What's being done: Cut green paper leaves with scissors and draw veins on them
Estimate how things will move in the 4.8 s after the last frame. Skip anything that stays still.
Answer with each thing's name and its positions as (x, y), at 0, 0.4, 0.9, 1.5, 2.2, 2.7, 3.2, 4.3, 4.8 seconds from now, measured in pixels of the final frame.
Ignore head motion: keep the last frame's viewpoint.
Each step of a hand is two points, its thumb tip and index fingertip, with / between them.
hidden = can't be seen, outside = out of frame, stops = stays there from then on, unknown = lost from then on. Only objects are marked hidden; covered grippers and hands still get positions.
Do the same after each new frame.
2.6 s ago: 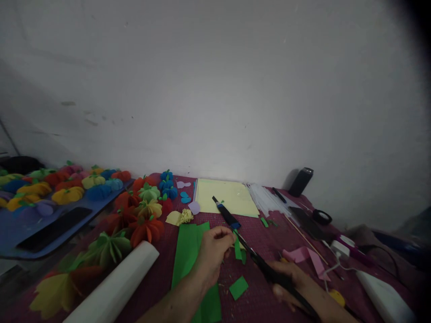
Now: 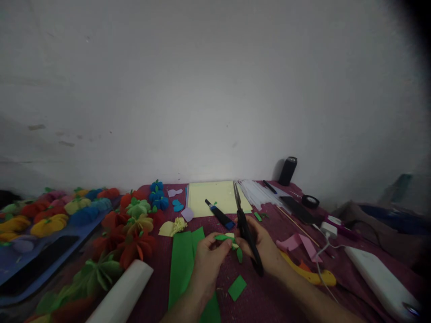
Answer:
black-handled scissors: (244, 229) (245, 235) (234, 263) (234, 261) stops
green paper leaf: (223, 238) (215, 231) (210, 230) (209, 229) (209, 229) (209, 229) (209, 229) (205, 232) (206, 232)
left hand: (234, 240)/(231, 243) (223, 231)/(219, 239) (217, 229)/(216, 236) (217, 228)/(215, 236) (215, 228)/(215, 236) (216, 228)/(215, 238) (216, 229)/(213, 238) (218, 228)/(215, 234) (217, 228)/(214, 235)
right hand: (231, 243)/(237, 226) (238, 250)/(236, 239) (230, 285)/(221, 256) (229, 281)/(222, 256) (231, 279)/(223, 255) (231, 280)/(226, 266) (234, 279)/(233, 269) (232, 281)/(224, 254) (232, 278)/(229, 264)

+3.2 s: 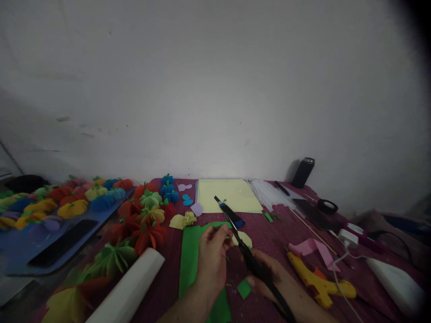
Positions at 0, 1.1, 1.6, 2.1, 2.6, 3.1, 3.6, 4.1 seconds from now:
black-handled scissors: (249, 257) (246, 257) (248, 257) (249, 256) (254, 261) (267, 263) (273, 265) (272, 268)
left hand: (229, 225)/(226, 234) (231, 224)/(227, 230) (231, 225)/(227, 231) (232, 226)/(229, 231) (231, 225)/(230, 235) (234, 229)/(233, 238) (238, 230)/(236, 243) (239, 230)/(238, 239)
right hand: (246, 277)/(244, 268) (244, 279)/(235, 251) (244, 276)/(240, 262) (244, 277)/(245, 268) (251, 279)/(244, 262) (267, 279)/(255, 265) (277, 277)/(263, 264) (271, 281)/(262, 269)

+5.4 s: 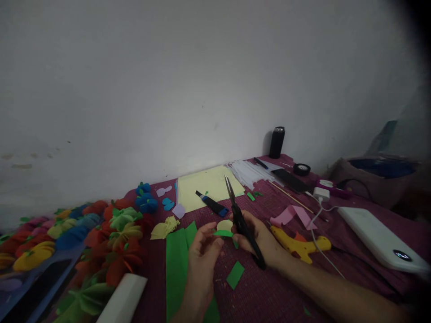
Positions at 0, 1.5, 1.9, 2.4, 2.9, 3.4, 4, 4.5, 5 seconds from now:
left hand: (222, 237)/(217, 226) (223, 238)/(220, 242) (231, 242)/(228, 244) (226, 236)/(228, 241) (228, 238)/(227, 246) (225, 233)/(230, 242) (220, 231)/(223, 237) (225, 236)/(226, 245) (221, 237)/(221, 234)

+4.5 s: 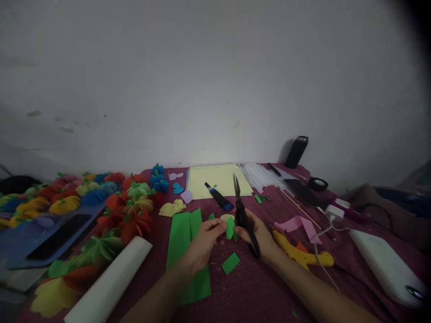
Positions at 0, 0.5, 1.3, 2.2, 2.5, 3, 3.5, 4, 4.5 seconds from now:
black-handled scissors: (242, 217) (242, 219) (241, 219) (245, 221) (242, 223) (244, 222) (239, 234) stops
green paper leaf: (230, 228) (229, 229) (231, 225) (233, 232) (225, 222) (227, 225) (208, 213) (204, 213) (203, 211)
left hand: (230, 225)/(228, 233) (224, 225)/(225, 223) (234, 231)/(234, 230) (237, 235)/(233, 241) (232, 225)/(228, 231) (235, 229)/(231, 236) (215, 216)/(210, 222) stops
right hand: (233, 230)/(235, 215) (232, 231)/(236, 214) (231, 233)/(235, 214) (236, 229)/(236, 212) (232, 233)/(235, 215) (235, 235)/(236, 215) (239, 255)/(228, 239) (236, 254)/(225, 238) (236, 253)/(224, 237)

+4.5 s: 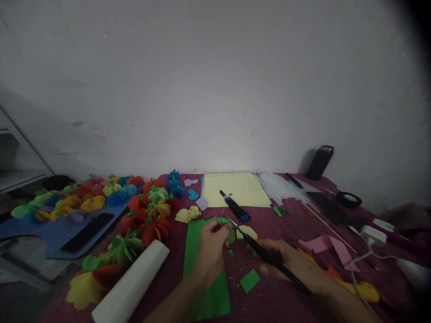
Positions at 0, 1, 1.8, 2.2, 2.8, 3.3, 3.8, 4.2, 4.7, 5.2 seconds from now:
black-handled scissors: (261, 251) (261, 251) (263, 229) (267, 220) (273, 233) (288, 239) stops
green paper leaf: (223, 221) (223, 221) (226, 221) (224, 220) (245, 232) (243, 233) (243, 235) (242, 235) (243, 235) (243, 242)
left hand: (232, 226)/(229, 232) (231, 227)/(229, 233) (234, 224)/(231, 232) (222, 215)/(224, 224) (241, 228)/(243, 242) (243, 234)/(242, 249) (240, 236)/(241, 249) (244, 241)/(246, 252) (244, 239)/(240, 241) (240, 235)/(237, 242)
right hand: (259, 270)/(245, 250) (259, 268)/(251, 262) (257, 242)/(254, 232) (267, 227)/(269, 219) (281, 244)/(279, 239) (249, 233)/(242, 225) (248, 240)/(243, 236) (248, 241)/(244, 240) (247, 239)/(249, 242) (244, 248)/(248, 256)

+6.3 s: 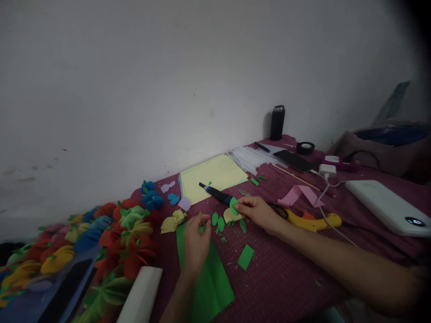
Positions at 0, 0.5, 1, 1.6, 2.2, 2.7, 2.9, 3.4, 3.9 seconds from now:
green paper leaf: (234, 205) (232, 212) (230, 242) stops
green paper leaf: (215, 219) (215, 219) (217, 216) (219, 215) (221, 213) (225, 220) (225, 216) stops
left hand: (207, 220)/(208, 217) (213, 227)/(216, 220) (216, 221)/(219, 212) (223, 218)/(222, 216) (214, 209)/(213, 216) (214, 212)/(219, 217) (212, 213)/(218, 215) (217, 217)/(219, 223) (218, 217)/(220, 222)
right hand: (232, 206)/(236, 212) (234, 214)/(236, 221) (236, 241)/(237, 245) (237, 221)/(236, 224) (235, 225)/(228, 216) (228, 217)/(232, 224) (229, 214)/(231, 222) (231, 213)/(229, 217) (229, 219)/(227, 217)

